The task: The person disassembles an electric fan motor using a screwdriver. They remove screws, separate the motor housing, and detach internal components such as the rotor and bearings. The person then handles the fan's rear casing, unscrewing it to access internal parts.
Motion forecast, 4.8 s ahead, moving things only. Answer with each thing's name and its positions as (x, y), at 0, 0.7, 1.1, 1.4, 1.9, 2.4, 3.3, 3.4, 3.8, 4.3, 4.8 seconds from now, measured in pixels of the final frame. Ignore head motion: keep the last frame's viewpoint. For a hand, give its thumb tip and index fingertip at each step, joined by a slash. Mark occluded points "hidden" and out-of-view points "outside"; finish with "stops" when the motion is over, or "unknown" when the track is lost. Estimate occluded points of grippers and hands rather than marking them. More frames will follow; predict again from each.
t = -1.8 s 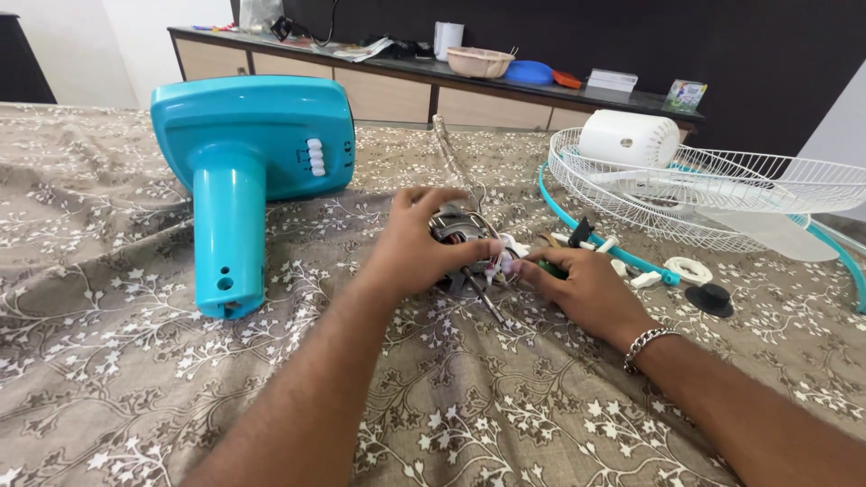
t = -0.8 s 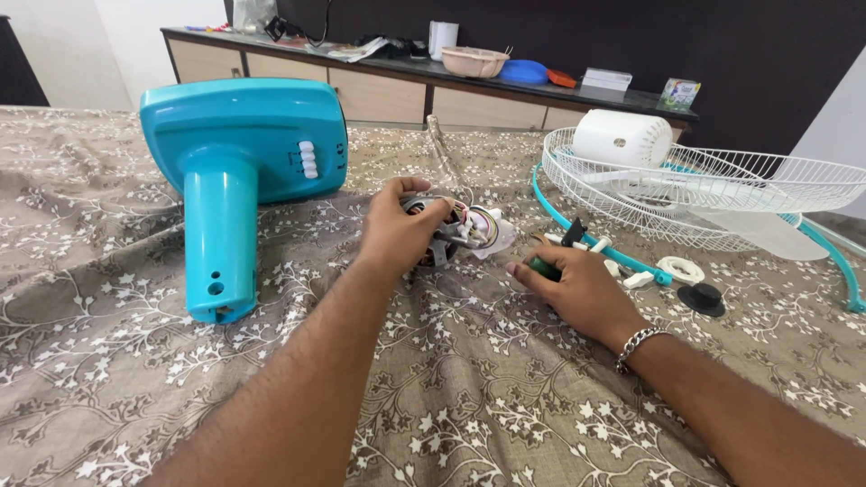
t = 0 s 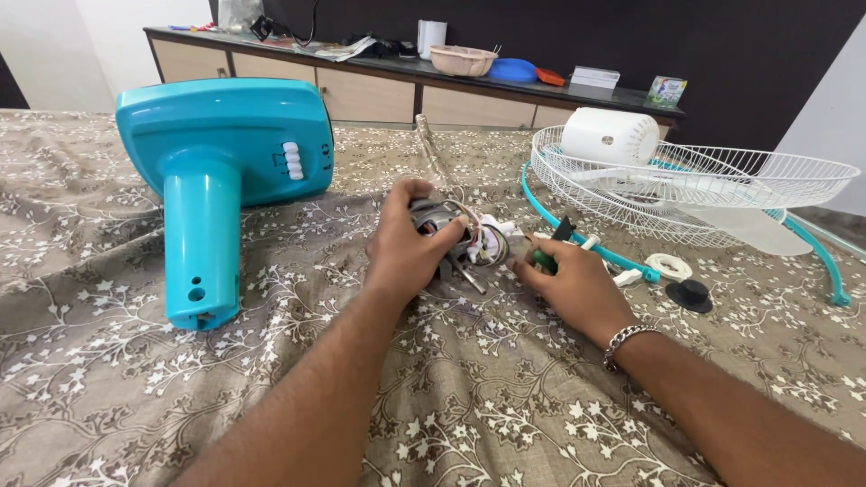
metal fan motor with wires and white bracket: (444, 235) (434, 239) (436, 237) (435, 235) (431, 248) (437, 241) (448, 251) (454, 254) (458, 261) (465, 258) (465, 258)
green-handled screwdriver: (543, 260) (541, 266) (538, 270) (536, 267) (542, 282) (539, 275) (541, 260) (543, 260) (537, 265) (543, 253) (538, 256)
left hand: (464, 224)/(428, 191) (455, 223)/(408, 189) (465, 223)/(419, 190) (470, 225)/(397, 188) (359, 185)/(368, 197) (397, 185)/(406, 207) (396, 229)/(409, 240) (400, 242)/(414, 250) (432, 257)/(427, 296) (382, 218)/(392, 208) (432, 296)/(414, 215)
right hand: (514, 266)/(532, 268) (515, 272)/(523, 244) (512, 275)/(521, 236) (508, 272)/(528, 218) (496, 284)/(494, 286) (508, 282)/(513, 282) (507, 254)/(513, 247) (511, 252)/(517, 237) (500, 257)/(497, 227) (508, 261)/(508, 241) (509, 257)/(506, 235)

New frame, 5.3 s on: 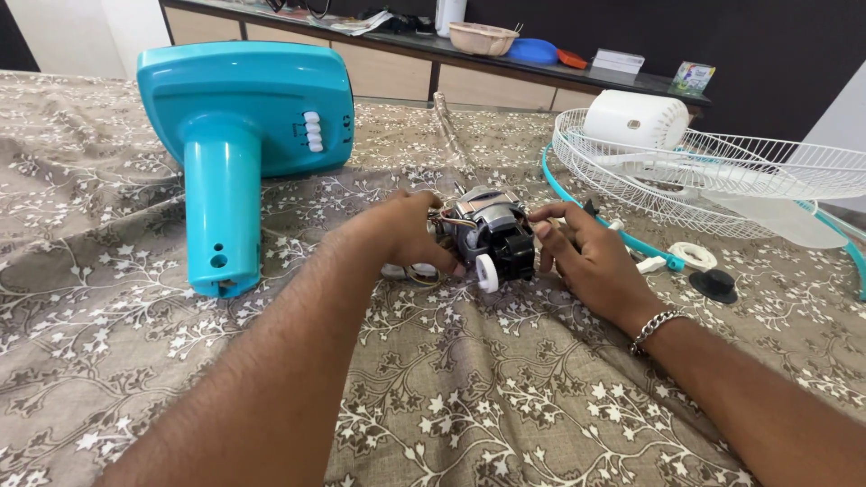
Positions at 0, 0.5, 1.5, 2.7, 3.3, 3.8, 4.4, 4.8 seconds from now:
metal fan motor with wires and white bracket: (490, 235) (496, 237) (436, 166) (454, 146) (454, 146) (454, 146) hidden hidden
teal fan base with black bottom plate: (242, 126) (242, 126) (242, 126) (242, 126) (246, 112) (471, 122) (521, 175) (545, 147)
green-handled screwdriver: (570, 238) (548, 251) (506, 277) hidden hidden (600, 213) (602, 227) (616, 219)
left hand: (452, 281)/(432, 200) (458, 279)/(509, 185) (412, 209)/(424, 125) (382, 108)/(350, 56) (271, 202)/(161, 149) (396, 195)/(394, 93) (481, 141)/(453, 66) (403, 154)/(478, 187)
right hand: (539, 227)/(532, 223) (548, 220)/(537, 224) (511, 259)/(498, 270) (511, 272)/(519, 294) (537, 245)/(529, 272) (588, 213)/(563, 195) (561, 233)/(574, 179) (572, 215)/(595, 176)

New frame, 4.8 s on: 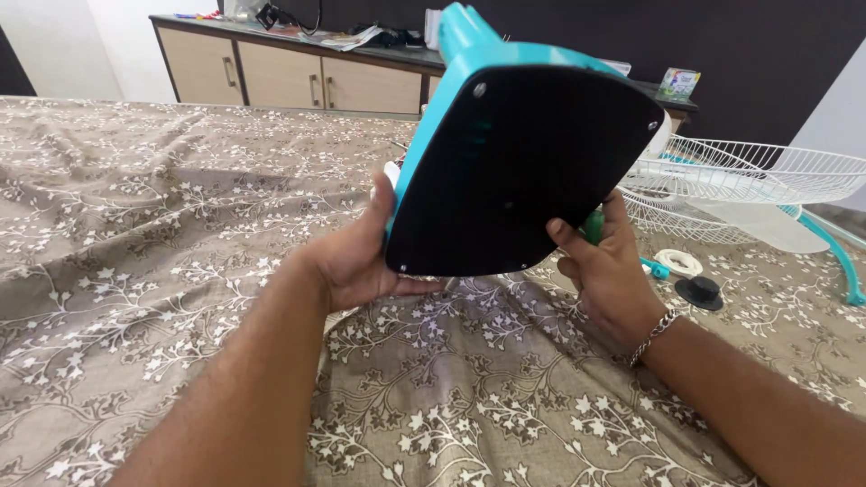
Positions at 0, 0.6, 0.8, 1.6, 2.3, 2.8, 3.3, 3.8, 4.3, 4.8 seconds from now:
teal fan base with black bottom plate: (520, 160) (442, 135) (420, 166) (422, 178) (440, 116) (405, 138) (400, 134) (431, 135) (430, 138) (437, 137)
green-handled screwdriver: (594, 227) (600, 229) (592, 253) (549, 228) (554, 238) (512, 230) (508, 243) (507, 246) (511, 251) (512, 255)
left hand: (376, 173)/(456, 200) (396, 189)/(384, 191) (370, 177)/(367, 178) (402, 195)/(369, 188) (435, 179)/(427, 178) (450, 211)/(432, 199) (443, 208)/(435, 204) (455, 217)/(443, 203) (458, 218)/(441, 205) (463, 219)/(445, 202)
right hand: (550, 225)/(572, 186) (573, 217)/(556, 205) (588, 214)/(572, 207) (552, 221)/(536, 223) (540, 226)/(545, 239) (518, 229)/(520, 234) (517, 243)/(509, 253) (509, 243)/(510, 277) (513, 244)/(512, 276) (518, 250)/(513, 274)

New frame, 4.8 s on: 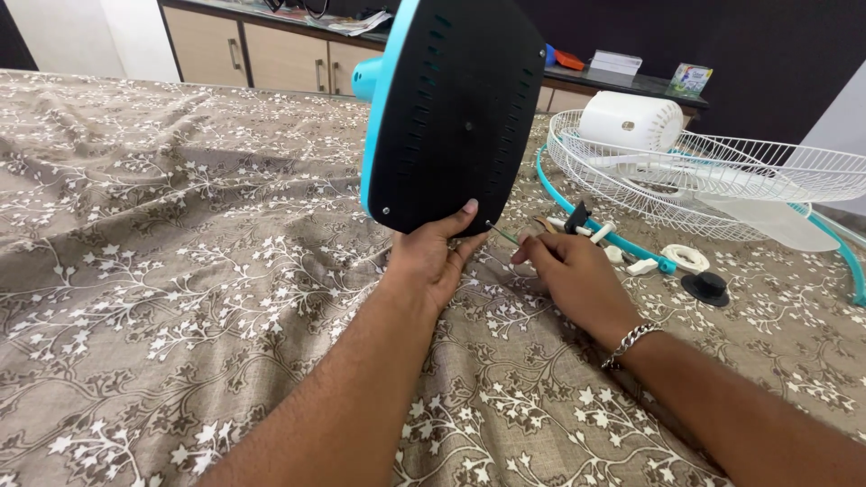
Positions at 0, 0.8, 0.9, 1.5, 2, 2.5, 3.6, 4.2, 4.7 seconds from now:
teal fan base with black bottom plate: (457, 116) (429, 114) (427, 113) (456, 115) (438, 120) stops
green-handled screwdriver: (521, 245) (534, 235) (534, 233) (547, 228) (538, 217) (542, 217) (534, 221) (539, 223) (544, 216)
left hand: (473, 207)/(455, 189) (457, 193)/(434, 183) (456, 193)/(436, 185) (470, 196)/(455, 185) (458, 197)/(436, 188) (467, 209)/(458, 197) (465, 209)/(451, 197) (462, 212)/(455, 203) (465, 213)/(455, 203)
right hand: (528, 240)/(521, 264) (521, 235)/(556, 214) (518, 241)/(543, 229) (535, 235)/(553, 213) (543, 229)/(547, 192) (547, 227)/(551, 185) (542, 230)/(539, 210) (540, 227)/(541, 209) (554, 226)/(565, 192)

